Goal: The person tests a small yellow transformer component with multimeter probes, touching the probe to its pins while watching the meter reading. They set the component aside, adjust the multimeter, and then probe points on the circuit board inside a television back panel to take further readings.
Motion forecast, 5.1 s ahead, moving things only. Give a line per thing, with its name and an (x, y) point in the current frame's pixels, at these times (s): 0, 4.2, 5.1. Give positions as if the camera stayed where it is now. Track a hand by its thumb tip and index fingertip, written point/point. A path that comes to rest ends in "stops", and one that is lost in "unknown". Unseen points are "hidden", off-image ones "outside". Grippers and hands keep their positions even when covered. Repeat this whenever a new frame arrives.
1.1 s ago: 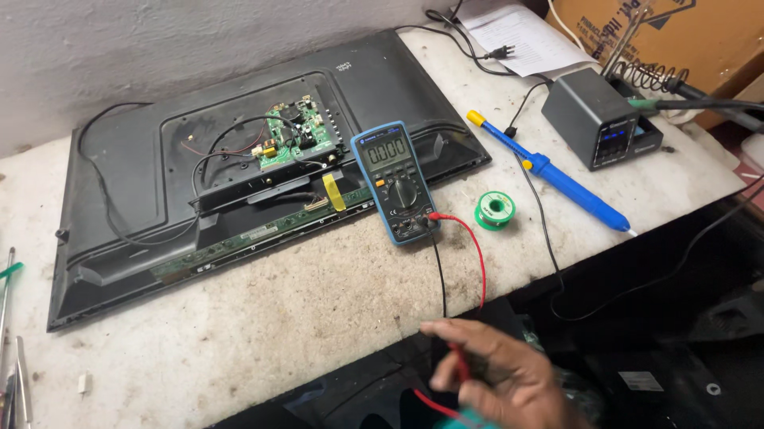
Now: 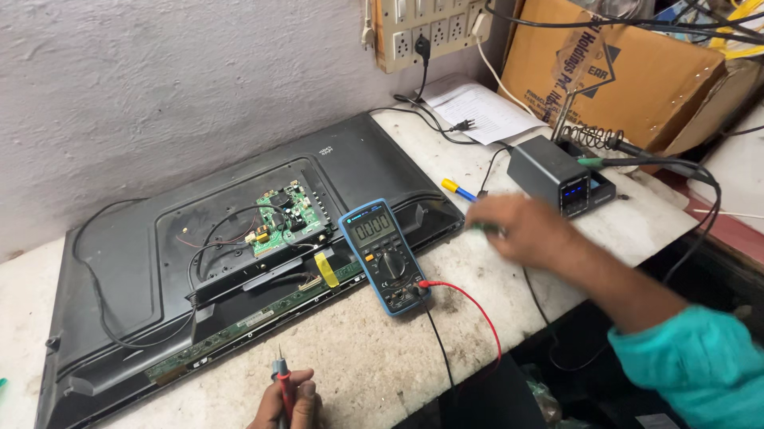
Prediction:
blue digital multimeter: (383, 257) (383, 257) (560, 277)
black television with exposed circuit board: (245, 262) (245, 262) (265, 242)
red multimeter probe: (285, 391) (306, 372) (302, 317)
black multimeter probe: (277, 384) (290, 365) (266, 324)
green solder wire spool: (483, 224) (461, 146) (461, 146)
left hand: (312, 379)/(306, 369) (325, 365)/(316, 359) (293, 344)/(294, 338)
right hand: (481, 230)/(464, 215) (364, 85)/(394, 85) (559, 328)/(548, 263)

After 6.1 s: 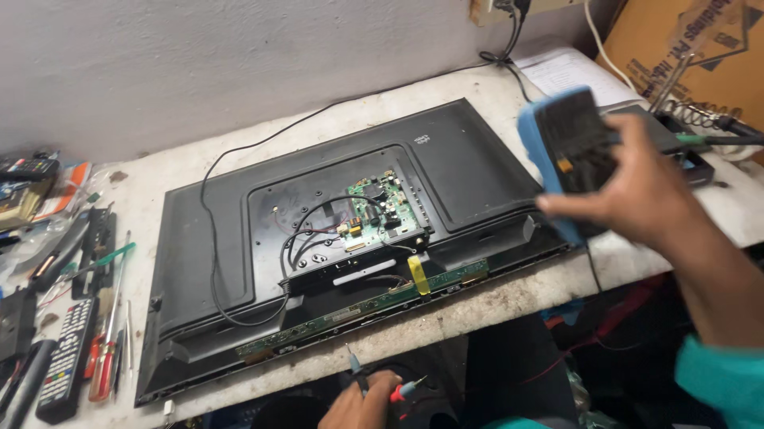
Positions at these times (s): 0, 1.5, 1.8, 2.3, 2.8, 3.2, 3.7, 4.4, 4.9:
blue digital multimeter: (573, 161) (453, 146) stops
red multimeter probe: (405, 390) hidden (385, 390) (473, 350) (543, 323) (575, 321) (556, 325) (557, 326) (547, 319)
black multimeter probe: (359, 375) (370, 387) (358, 374) (403, 388) (416, 270) (434, 250) (432, 243) stops
left hand: (394, 394)/(398, 381) (409, 392)/(404, 363) (401, 386)/(390, 352) (432, 423)/(432, 373) (425, 301)/(420, 278) (441, 268)/(435, 248) stops
right hand: (547, 209)/(598, 133) (460, 160)/(457, 145) (477, 249)/(473, 228) (469, 353)/(472, 322) (520, 317)/(514, 294) (555, 316)/(547, 296) (535, 322)/(526, 302) (535, 324)/(527, 305) (526, 316)/(520, 293)

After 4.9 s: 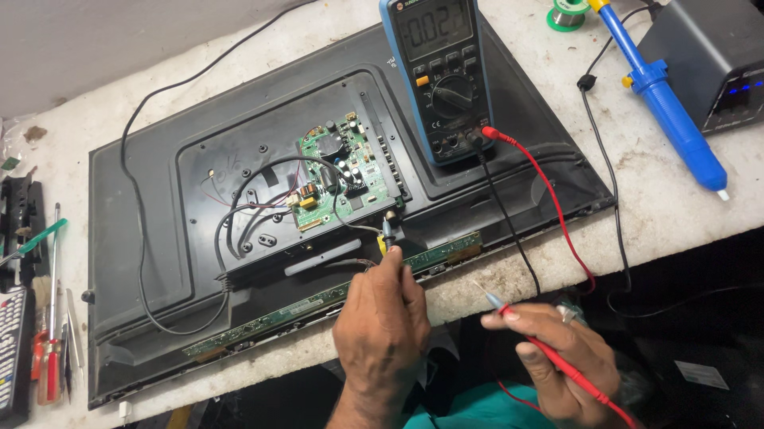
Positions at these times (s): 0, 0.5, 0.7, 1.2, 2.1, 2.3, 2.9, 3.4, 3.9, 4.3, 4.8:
red multimeter probe: (549, 353) (466, 227) (463, 224) (460, 217) (476, 222) (483, 220) (477, 224) (478, 233) (590, 312) outside (391, 412)
black multimeter probe: (389, 241) (393, 250) (389, 236) (387, 228) (401, 153) (460, 136) (477, 148) (485, 158) (471, 169) (452, 164) (452, 164)
left hand: (408, 271)/(392, 249) (403, 285)/(408, 249) (403, 264)/(392, 228) (394, 255)/(379, 221) (452, 145)/(448, 131) (453, 146)/(450, 142) (461, 157)/(449, 160) (460, 169)/(451, 172) (445, 173)/(440, 184) (557, 356)/(632, 320) outside
right hand: (520, 344)/(513, 312) (450, 242)/(435, 205) (448, 236)/(434, 201) (441, 229)/(430, 194) (455, 235)/(455, 192) (462, 237)/(465, 193) (461, 242)/(460, 205) (462, 244)/(460, 206) (568, 316)/(555, 286) outside (500, 426)/(524, 365)

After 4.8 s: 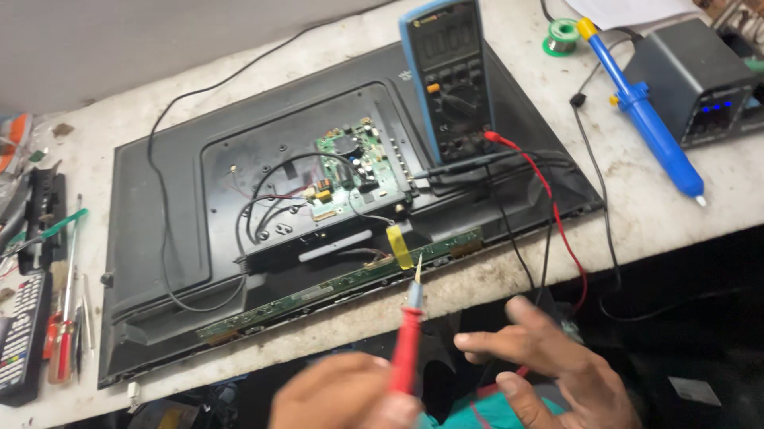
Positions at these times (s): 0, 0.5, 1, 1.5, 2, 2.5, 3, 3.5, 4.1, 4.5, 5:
red multimeter probe: (406, 352) (276, 289) (299, 192) (313, 182) (323, 176) (252, 160) (281, 107) (289, 108) (292, 107) (285, 108) (351, 117)
left hand: (430, 389)/(417, 366) (287, 290)/(283, 253) (319, 186)/(323, 178) (335, 174)/(337, 172) (343, 172)/(345, 175) (274, 141)/(281, 136) (305, 113)/(298, 118) (312, 116)/(304, 116) (315, 114)/(307, 121) (306, 92)/(302, 97) (375, 115)/(370, 123)
right hand: (500, 381)/(523, 317) (587, 238)/(587, 222) (611, 180)/(605, 167) (586, 185)/(590, 164) (579, 186)/(586, 163) stops

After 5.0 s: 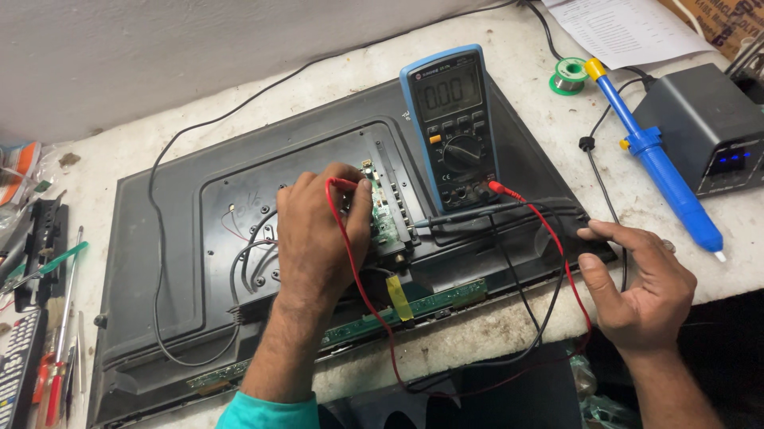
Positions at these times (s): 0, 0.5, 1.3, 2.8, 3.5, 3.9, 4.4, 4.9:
red multimeter probe: (345, 184) (356, 181) (332, 216) hidden (270, 203) (289, 180) (293, 152) (292, 147)
left hand: (370, 183)/(365, 188) (374, 182)/(364, 191) (361, 196)/(355, 179) (363, 333)/(363, 331) (290, 195)/(290, 197) (310, 173)/(307, 179) (311, 153)/(304, 158) (315, 152)/(305, 154)
right hand: (586, 255)/(596, 231) (586, 256)/(596, 230) (589, 259)/(599, 230) outside (492, 91)/(485, 80) (495, 98)/(487, 81) stops

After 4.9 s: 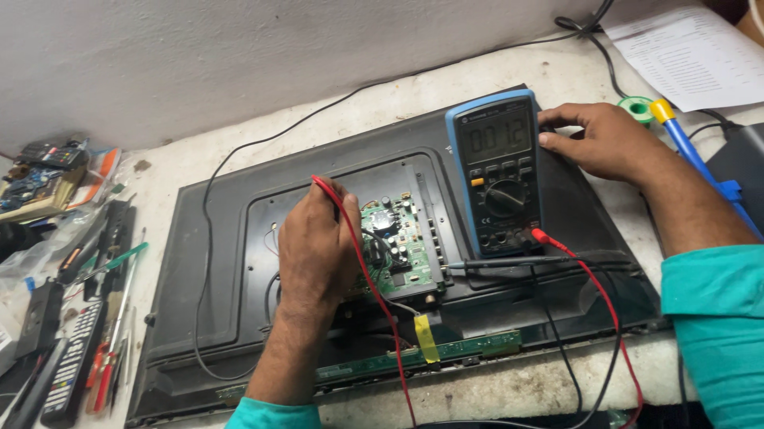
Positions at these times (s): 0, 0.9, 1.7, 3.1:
red multimeter probe: (328, 191) (336, 192) (374, 217) (382, 223)
left hand: (351, 197)/(340, 198) (351, 199)/(346, 206) (399, 219)/(390, 222) (406, 230)/(393, 225)

